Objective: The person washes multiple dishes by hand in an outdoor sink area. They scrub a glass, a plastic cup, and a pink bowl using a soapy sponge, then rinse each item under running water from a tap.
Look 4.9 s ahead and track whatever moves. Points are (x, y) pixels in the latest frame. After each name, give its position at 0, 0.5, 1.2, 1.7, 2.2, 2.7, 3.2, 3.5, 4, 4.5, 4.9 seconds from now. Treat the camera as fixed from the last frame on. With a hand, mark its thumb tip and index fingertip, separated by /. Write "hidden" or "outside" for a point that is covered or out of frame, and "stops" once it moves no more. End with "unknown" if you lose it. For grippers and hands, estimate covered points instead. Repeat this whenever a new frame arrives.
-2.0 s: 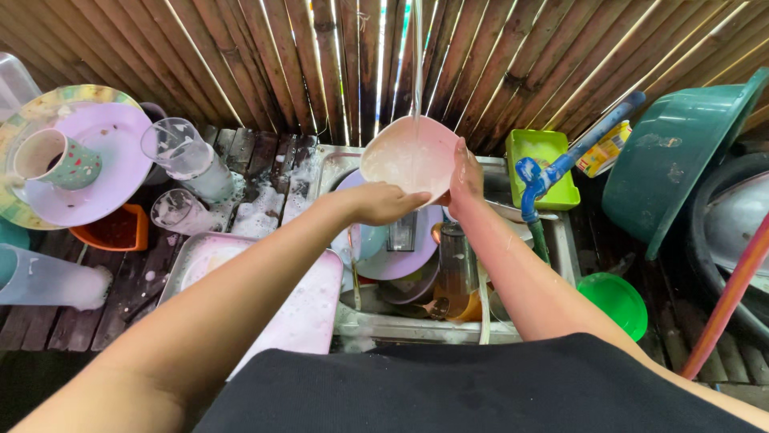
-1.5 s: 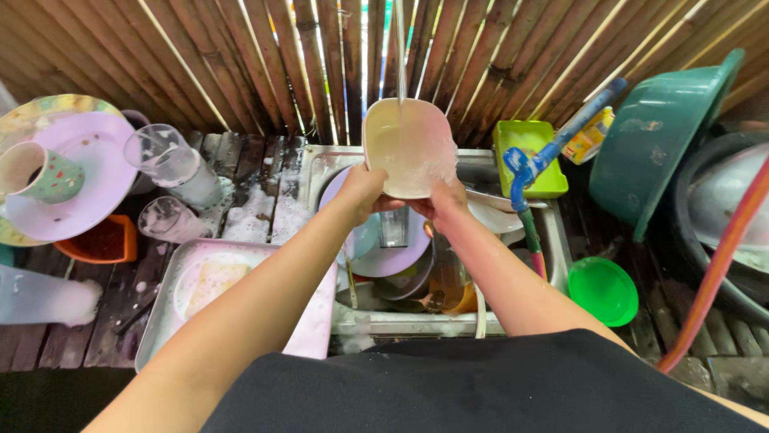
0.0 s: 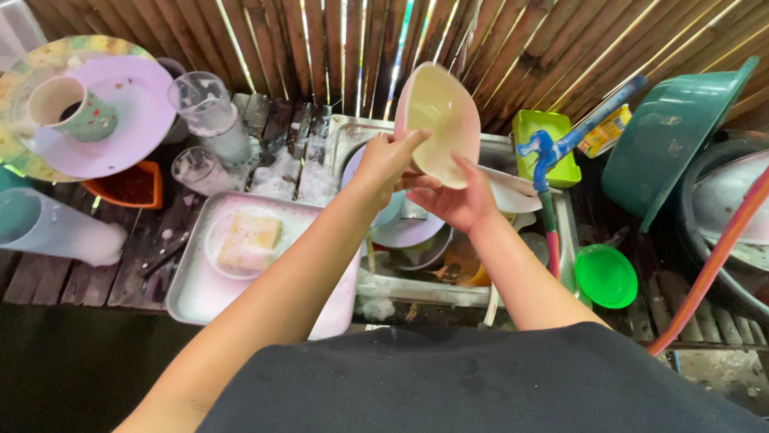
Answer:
pink bowl: (439, 124) (377, 189) (348, 231) (333, 219) (377, 222) (354, 220) (384, 223) (383, 219) (347, 232) (347, 228) (378, 213)
yellow and green sponge: (249, 242) (260, 243) (286, 220) (404, 224) (372, 243) (355, 233) (367, 243) (394, 271) (335, 235) (358, 256) (399, 251)
left hand: (427, 133)/(414, 143) (237, 256)/(238, 238) (256, 210)/(265, 221) (377, 265)/(385, 237) (332, 280)/(353, 267) (327, 284)/(347, 258) (343, 283)/(364, 274) (375, 298)/(397, 274) (310, 285)/(316, 269) (306, 292)/(337, 269) (380, 311)/(399, 269)
right hand: (453, 153)/(425, 157) (420, 189)/(396, 183) (387, 240)/(379, 222) (373, 245)/(361, 226) (424, 234)/(409, 214) (398, 225)/(394, 216) (423, 238)/(424, 227) (427, 239)/(416, 232) (389, 255)/(387, 236) (395, 255)/(398, 226) (416, 249)/(440, 216)

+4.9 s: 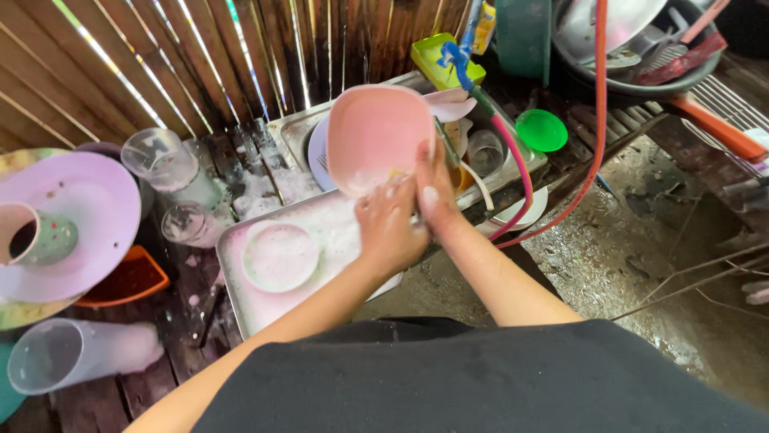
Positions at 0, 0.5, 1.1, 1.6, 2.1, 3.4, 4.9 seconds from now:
pink bowl: (381, 141) (382, 152) (362, 170) (387, 151) (373, 169) (361, 154) (385, 171)
yellow and green sponge: (399, 184) (366, 188) (358, 216) (395, 200) (395, 211) (357, 198) (395, 211)
left hand: (417, 221)/(415, 181) (377, 222)/(386, 186) (363, 224)/(371, 214) (392, 224)/(409, 197) (406, 250)/(406, 208) (371, 216)/(372, 210) (414, 256)/(413, 226)
right hand: (428, 144)/(426, 124) (429, 144)/(419, 121) (391, 138)/(381, 141) (446, 125)/(409, 121) (426, 145)/(402, 146) (402, 127)/(385, 134) (429, 142)/(412, 151)

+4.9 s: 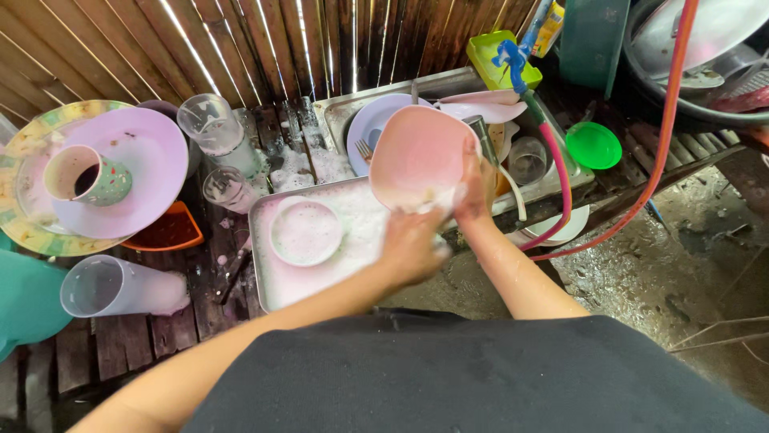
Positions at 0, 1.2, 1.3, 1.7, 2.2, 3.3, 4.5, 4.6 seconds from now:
pink bowl: (423, 160) (413, 164) (393, 167) (407, 182) (428, 194) (463, 188) (443, 184) (427, 192)
yellow and green sponge: (427, 202) (402, 143) (423, 157) (397, 148) (439, 214) (372, 200) (357, 187) (358, 163)
left hand: (439, 250)/(442, 220) (404, 166)/(405, 152) (426, 176)/(428, 152) (397, 167)/(399, 151) (444, 260)/(449, 216) (376, 238)/(383, 214) (363, 173)/(378, 171) (359, 145)/(374, 147)
right hand: (473, 137)/(453, 144) (457, 146)/(427, 151) (458, 148)/(427, 152) (448, 155)/(418, 162) (475, 154)/(440, 174) (486, 188)/(495, 167) (443, 206)/(474, 172) (427, 215)/(459, 180)

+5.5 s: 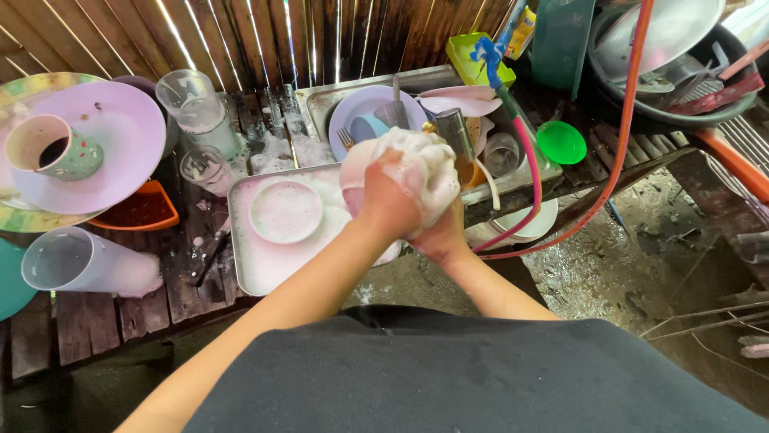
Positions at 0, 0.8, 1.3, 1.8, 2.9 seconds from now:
pink bowl: (379, 180) (383, 176) (389, 173) (377, 171) (400, 184)
yellow and green sponge: (427, 166) (388, 156) (355, 133) (330, 130) (423, 162)
left hand: (437, 162)/(429, 146) (426, 147)/(417, 138) (365, 115)/(370, 108) (340, 113)/(354, 130) (447, 180)/(450, 183)
right hand: (381, 217)/(409, 172) (373, 201)/(402, 171) (381, 198)/(417, 174) (372, 202)/(405, 172) (401, 198)/(423, 171)

